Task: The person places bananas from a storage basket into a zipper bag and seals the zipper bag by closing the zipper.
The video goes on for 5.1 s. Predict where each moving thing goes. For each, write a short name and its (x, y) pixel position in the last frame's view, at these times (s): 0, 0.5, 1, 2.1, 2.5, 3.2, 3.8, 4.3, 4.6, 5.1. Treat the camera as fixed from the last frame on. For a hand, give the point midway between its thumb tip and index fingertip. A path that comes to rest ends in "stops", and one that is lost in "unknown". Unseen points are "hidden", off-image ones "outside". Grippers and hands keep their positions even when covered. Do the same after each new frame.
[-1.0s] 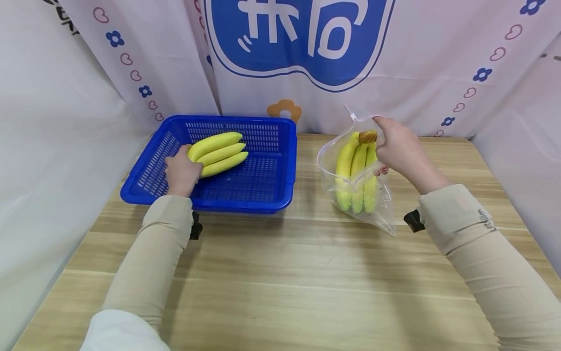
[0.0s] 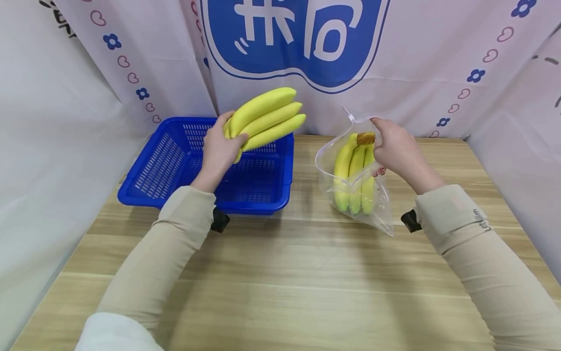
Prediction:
banana bunch with yellow stem: (265, 119) (303, 125) (328, 137) (335, 143) (337, 142) (335, 141) (344, 155) (345, 163) stops
banana bunch with brown stem: (355, 175) (355, 179) (354, 183) (357, 191) (358, 195) (356, 190) (359, 194) (362, 192) stops
clear zipper bag: (353, 172) (353, 174) (354, 177) (356, 179) (356, 178) (356, 179) (357, 173) (355, 169) (353, 165) (347, 160)
left hand: (233, 123) (268, 124) (293, 131) (309, 136) (313, 131) (312, 128) (328, 150) (334, 153) (335, 153) (318, 116)

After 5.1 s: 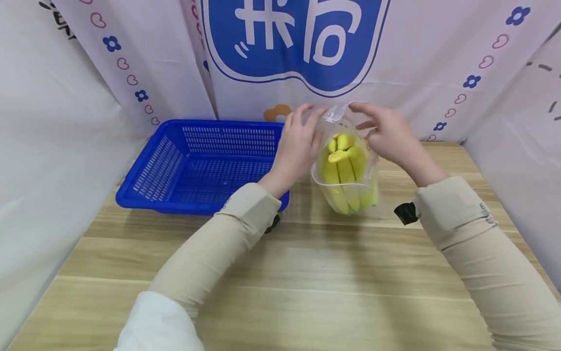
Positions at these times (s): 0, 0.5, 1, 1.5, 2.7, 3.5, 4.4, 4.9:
banana bunch with yellow stem: (345, 170) (350, 163) (351, 157) stops
banana bunch with brown stem: (363, 195) (354, 193) (342, 182) (335, 177) (335, 180) stops
clear zipper bag: (346, 163) (353, 160) (352, 157) (348, 153) (350, 152) stops
left hand: (318, 119) (309, 121) (302, 116) (294, 112) (296, 111) (299, 110) (307, 112) (311, 115)
right hand: (355, 120) (364, 123) (374, 133) (387, 142) (404, 120) (408, 93) (320, 109) (314, 114)

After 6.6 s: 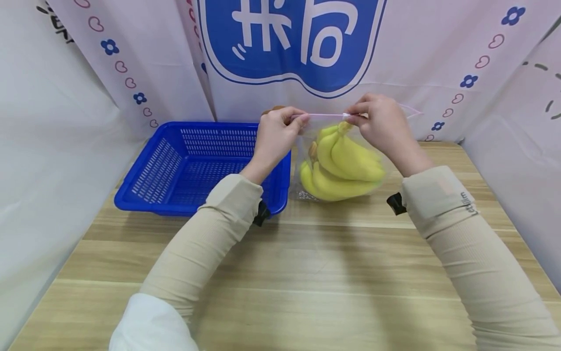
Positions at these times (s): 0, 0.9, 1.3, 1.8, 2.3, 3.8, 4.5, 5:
left hand: (301, 116) (297, 114) (293, 112) (292, 113) (289, 113) (285, 113) stops
right hand: (338, 117) (349, 114) (357, 113) (367, 113) (375, 115) (382, 116) (389, 116) (398, 117)

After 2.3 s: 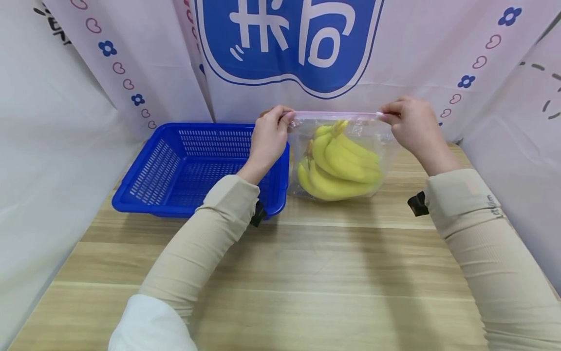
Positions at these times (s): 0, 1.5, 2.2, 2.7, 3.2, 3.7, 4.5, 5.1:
left hand: (287, 113) (283, 114) (284, 114) (282, 114) (282, 116) (296, 125) (306, 138) (313, 155)
right hand: (372, 115) (380, 116) (386, 116) (396, 117) (403, 117) (392, 125) (385, 136) (366, 156)

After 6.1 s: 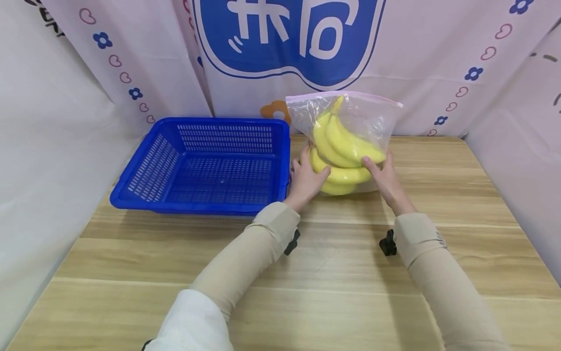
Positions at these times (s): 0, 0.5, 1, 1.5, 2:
banana bunch with yellow stem: (345, 138) (346, 142) (355, 145) (365, 146) (363, 151)
banana bunch with brown stem: (343, 176) (346, 178) (355, 180) (364, 180) (363, 181)
clear zipper bag: (345, 141) (345, 146) (353, 152) (363, 158) (361, 164)
left hand: (310, 155) (315, 162) (324, 164) (331, 164) (329, 164)
right hand: (368, 149) (370, 147) (380, 144) unknown

